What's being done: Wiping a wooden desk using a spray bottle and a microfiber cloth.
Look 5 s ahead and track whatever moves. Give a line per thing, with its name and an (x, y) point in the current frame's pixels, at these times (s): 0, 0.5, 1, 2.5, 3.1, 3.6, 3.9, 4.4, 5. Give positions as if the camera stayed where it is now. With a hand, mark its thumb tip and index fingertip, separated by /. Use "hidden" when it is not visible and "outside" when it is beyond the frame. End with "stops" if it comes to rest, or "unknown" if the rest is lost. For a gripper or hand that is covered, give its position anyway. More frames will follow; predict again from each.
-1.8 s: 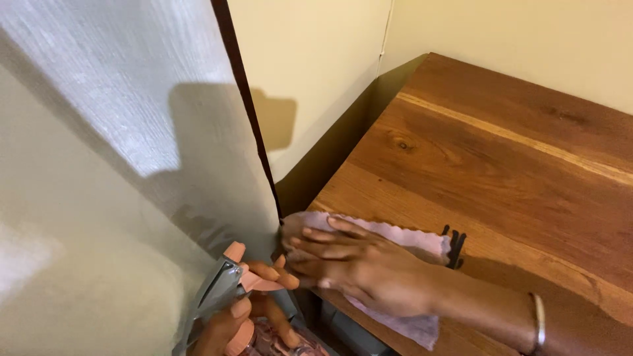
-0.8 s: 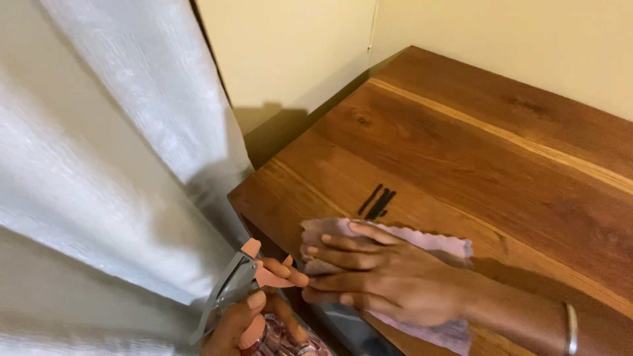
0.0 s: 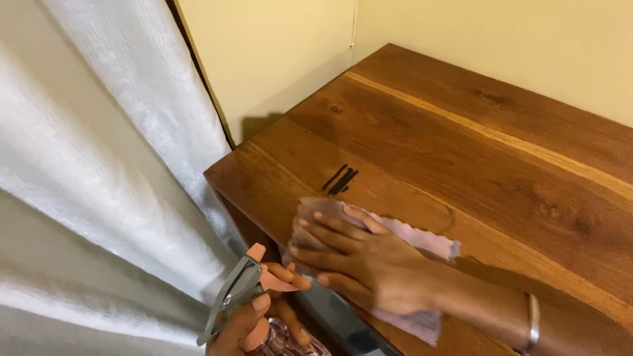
pink spray bottle with gray head: (261, 328) (251, 320) (243, 312) (377, 247) (391, 174) (369, 162) (365, 168) (369, 170) (362, 179)
purple microfiber cloth: (378, 265) (414, 255) (402, 311) (569, 258) (560, 288) (511, 286) (562, 297) (511, 261) (610, 264)
left hand: (259, 300)/(265, 249) (249, 294)/(264, 243) (249, 284)/(274, 238) (469, 205)/(427, 217) (449, 115)/(449, 106) (431, 117)/(430, 132) (419, 120)/(435, 103) (423, 124)/(425, 136) (415, 132)/(420, 141)
right hand: (323, 283)/(299, 255) (368, 253)/(350, 223) (351, 311)/(329, 273) (524, 237)/(510, 204) (487, 262)/(490, 217) (445, 252)/(456, 210) (500, 270)/(493, 218) (453, 240)/(441, 201) (561, 233)/(550, 197)

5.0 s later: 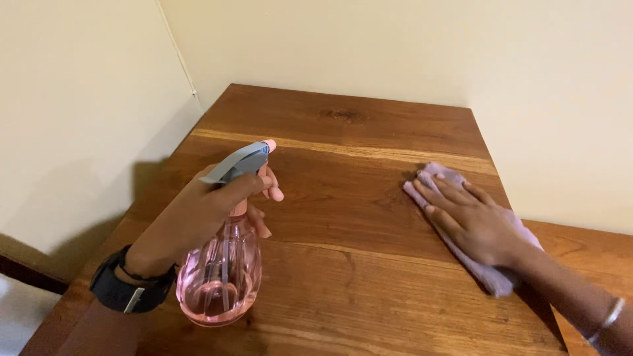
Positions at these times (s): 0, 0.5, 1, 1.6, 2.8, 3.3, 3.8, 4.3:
pink spray bottle with gray head: (225, 252) (227, 259) (240, 261) (278, 296) (284, 319) (276, 313) (258, 292) (258, 288)
purple microfiber cloth: (471, 225) (489, 277) (453, 235) (437, 238) (419, 192) (431, 265) (393, 196) (393, 237)
left hand: (265, 178)/(277, 181) (267, 188)/(281, 152) (289, 190)/(298, 194) (335, 225)/(334, 237) (333, 247)/(332, 246) (323, 244)/(322, 249) (293, 212)/(282, 227) (297, 210)/(288, 221)
right hand: (431, 212)/(414, 180) (447, 267)/(422, 232) (404, 221)/(380, 192) (408, 236)/(387, 205) (389, 178)/(390, 155) (393, 260)/(368, 229) (355, 188)/(346, 165) (354, 245)/(326, 227)

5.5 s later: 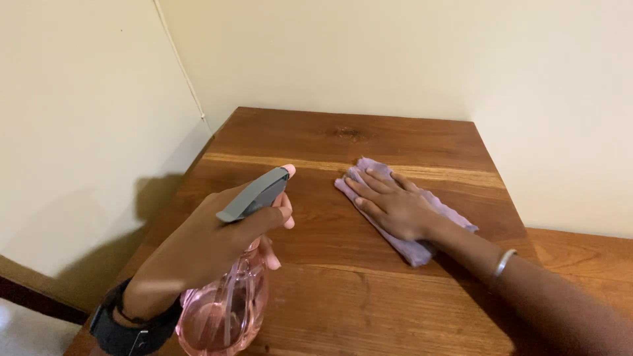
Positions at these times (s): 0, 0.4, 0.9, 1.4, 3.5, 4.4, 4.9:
pink spray bottle with gray head: (232, 287) (234, 282) (233, 280) (223, 277) hidden (191, 243) (185, 250)
purple microfiber cloth: (402, 210) (389, 247) (391, 218) (357, 213) (309, 230) (311, 225) (314, 204)
left hand: (285, 213)/(290, 220) (286, 213)/(288, 225) (287, 213)/(282, 227) (278, 205)/(270, 222) unknown
right hand: (361, 202)/(351, 179) (343, 248)/(317, 219) (351, 212)/(342, 182) (315, 207)/(317, 172) (271, 241)/(263, 219) (268, 223)/(260, 200) (278, 200)/(274, 182)

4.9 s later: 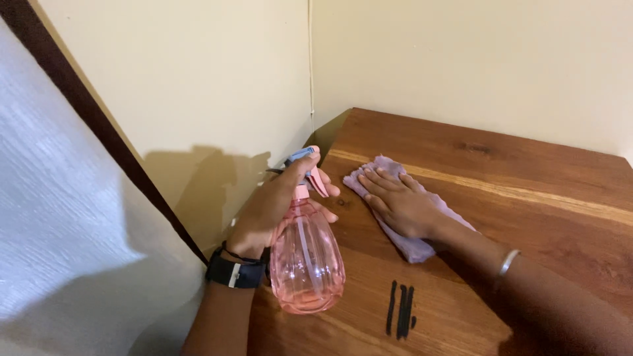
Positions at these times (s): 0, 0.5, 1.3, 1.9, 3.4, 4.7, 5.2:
pink spray bottle with gray head: (305, 242) (301, 241) (286, 239) (246, 308) (233, 341) outside outside
purple microfiber cloth: (405, 208) (399, 212) (397, 209) (352, 213) (332, 240) (334, 296) (328, 330)
left hand: (312, 148)/(325, 179) (308, 147)/(321, 178) (279, 135)/(304, 171) (211, 215)/(246, 196) (200, 240)/(241, 207) (124, 304)/(179, 257) (175, 341)/(215, 276)
right hand: (369, 199)/(361, 180) (360, 202)/(348, 188) (372, 202)/(347, 194) (316, 216)/(302, 195) (282, 252)/(269, 222) (297, 312)/(273, 305) outside/(257, 350)

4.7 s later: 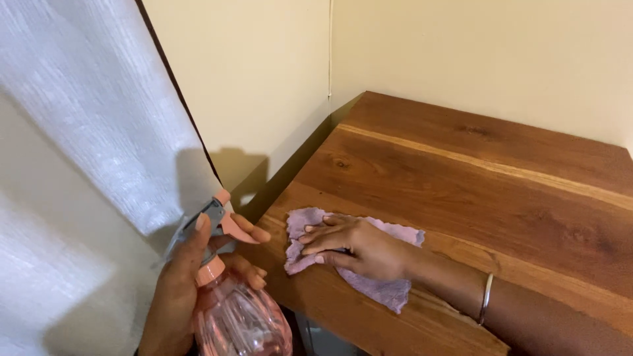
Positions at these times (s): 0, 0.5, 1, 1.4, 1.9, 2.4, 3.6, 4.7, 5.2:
pink spray bottle with gray head: (231, 299) (258, 317) (327, 341) (360, 353) outside outside outside outside outside
purple microfiber cloth: (354, 255) (348, 285) (421, 270) (460, 326) (487, 276) (511, 267) (472, 249) (498, 298) outside
left hand: (200, 221)/(233, 203) (236, 248)/(260, 220) (311, 272)/(323, 244) (349, 289)/(352, 257) (397, 290)/(385, 260) (448, 288)/(437, 289) (441, 323)/(418, 286) (382, 339)/(393, 308) outside/(398, 321)
right hand: (322, 266)/(301, 259) (308, 316)/(285, 298) (383, 286)/(352, 261) outside/(384, 346) (458, 288)/(420, 280) (469, 269)/(442, 251) (439, 247)/(418, 234) (446, 281)/(435, 253) outside/(463, 353)

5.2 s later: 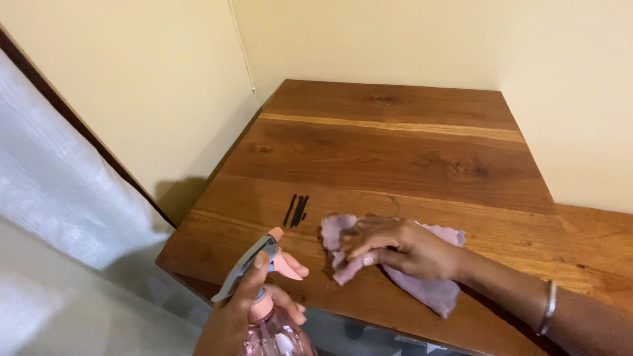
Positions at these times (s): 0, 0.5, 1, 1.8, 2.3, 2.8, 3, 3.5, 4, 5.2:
pink spray bottle with gray head: (269, 316) (293, 334) (302, 339) outside (443, 346) (468, 352) (469, 351) (469, 319) (520, 291) (463, 248)
purple microfiber cloth: (398, 257) (409, 281) (409, 293) (468, 322) (471, 247) (566, 290) (564, 279) (555, 294) (530, 244) (493, 204)
left hand: (268, 290)/(276, 243) (273, 285)/(289, 256) (287, 282)/(301, 254) (377, 353)/(369, 299) (426, 285)/(428, 276) (451, 296)/(427, 267) (453, 293)/(433, 265) (454, 264)/(442, 238) (516, 267)/(432, 225) (475, 229)/(409, 191)
right hand: (367, 265)/(348, 264) (373, 306)/(338, 285) (385, 324)/(349, 320) (436, 351)/(388, 321) (441, 269)/(403, 246) (566, 329)/(503, 304) (538, 302)/(491, 277) (552, 341)/(491, 314) (522, 264)/(475, 242) (479, 224)/(443, 219)

